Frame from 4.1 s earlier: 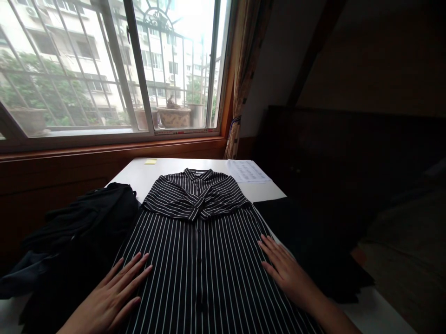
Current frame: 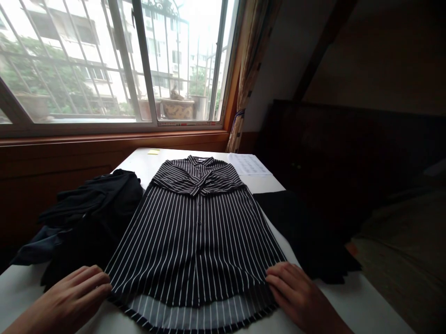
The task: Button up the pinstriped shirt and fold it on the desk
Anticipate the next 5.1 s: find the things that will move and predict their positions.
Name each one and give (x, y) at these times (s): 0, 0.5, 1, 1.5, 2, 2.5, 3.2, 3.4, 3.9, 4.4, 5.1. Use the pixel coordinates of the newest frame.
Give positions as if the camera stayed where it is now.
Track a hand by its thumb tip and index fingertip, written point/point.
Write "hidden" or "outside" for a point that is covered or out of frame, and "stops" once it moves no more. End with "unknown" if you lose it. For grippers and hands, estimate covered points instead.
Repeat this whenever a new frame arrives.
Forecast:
right hand: (276, 283)/(265, 281) (213, 305)/(216, 303) (211, 298)/(214, 304) (209, 305)/(212, 306) (212, 303)/(216, 307) (209, 305)/(214, 309) (203, 323)/(215, 321) (213, 310)/(213, 300) (224, 295)/(217, 259) (260, 280)/(257, 252) (286, 274)/(285, 253)

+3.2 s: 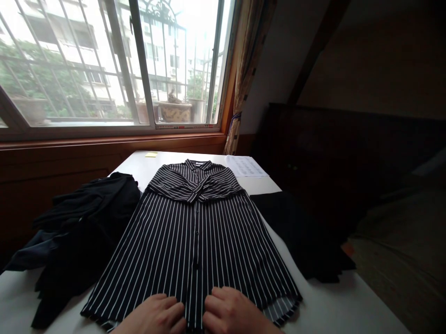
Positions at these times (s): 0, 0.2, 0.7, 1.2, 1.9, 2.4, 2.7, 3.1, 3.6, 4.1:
black pinstriped shirt: (197, 227) (197, 227) (197, 227) (197, 227) (198, 227) (198, 226) (198, 227) (203, 227) (203, 227) (206, 229)
left hand: (182, 328)/(175, 331) (179, 316)/(184, 304) (177, 313)/(194, 281) (145, 291)/(159, 263) (123, 295)/(137, 271) (140, 289)/(152, 280) (185, 258)/(195, 249) (217, 227)/(221, 221) (175, 218)/(192, 212) (166, 216)/(185, 210)
right hand: (200, 325)/(213, 323) (210, 311)/(210, 302) (221, 296)/(215, 260) (257, 281)/(254, 253) (282, 274)/(281, 254) (270, 267)/(264, 265) (242, 253)/(240, 260) (212, 249)/(211, 248) (215, 259)/(222, 270) (224, 271)/(230, 286)

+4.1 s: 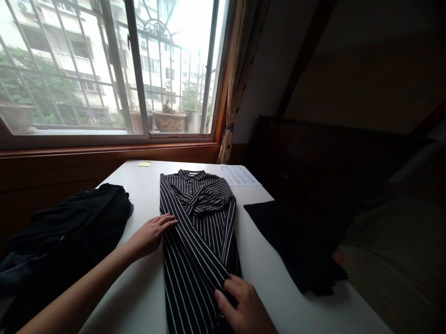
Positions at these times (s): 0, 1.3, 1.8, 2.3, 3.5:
black pinstriped shirt: (200, 243) (225, 262) (228, 268) (232, 277) (232, 272)

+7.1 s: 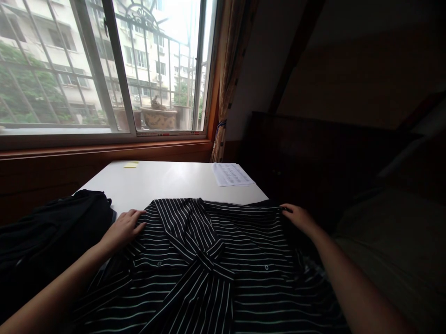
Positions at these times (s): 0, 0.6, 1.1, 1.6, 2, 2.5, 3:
black pinstriped shirt: (220, 265) (218, 258) (219, 259) (212, 248) (210, 247) (212, 249) (207, 250)
left hand: (146, 223)/(147, 213) (148, 207)/(149, 203) (166, 200)/(162, 200) (153, 189)/(151, 192) (152, 190)/(151, 190) (138, 224)/(135, 210) (117, 225)/(123, 212)
right hand: (283, 211)/(277, 209) (270, 199)/(267, 199) (272, 207)/(270, 207) (260, 188)/(258, 189) (259, 188)/(257, 188) (258, 203)/(260, 198) (264, 202)/(263, 197)

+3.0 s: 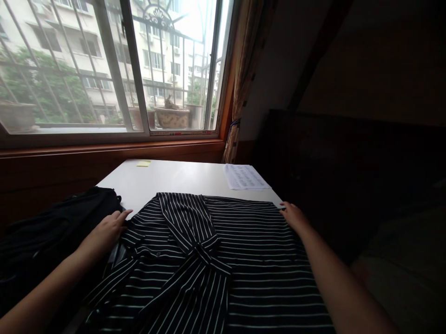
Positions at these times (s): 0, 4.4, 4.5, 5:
black pinstriped shirt: (216, 260) (221, 270) (221, 270) (221, 261)
left hand: (125, 225)/(132, 212) (115, 239)/(118, 241) (136, 228)/(143, 224) (198, 219)/(200, 207)
right hand: (282, 210)/(281, 205) (296, 227)/(296, 221) (285, 221)/(282, 212) (237, 212)/(238, 203)

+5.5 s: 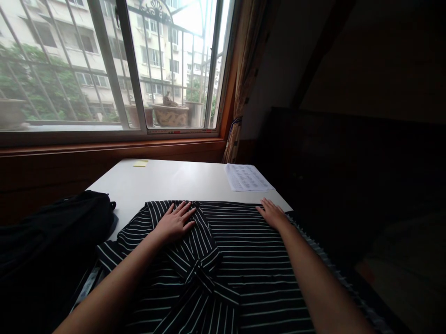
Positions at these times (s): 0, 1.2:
right hand: (258, 207)/(260, 200) (260, 232)/(254, 215)

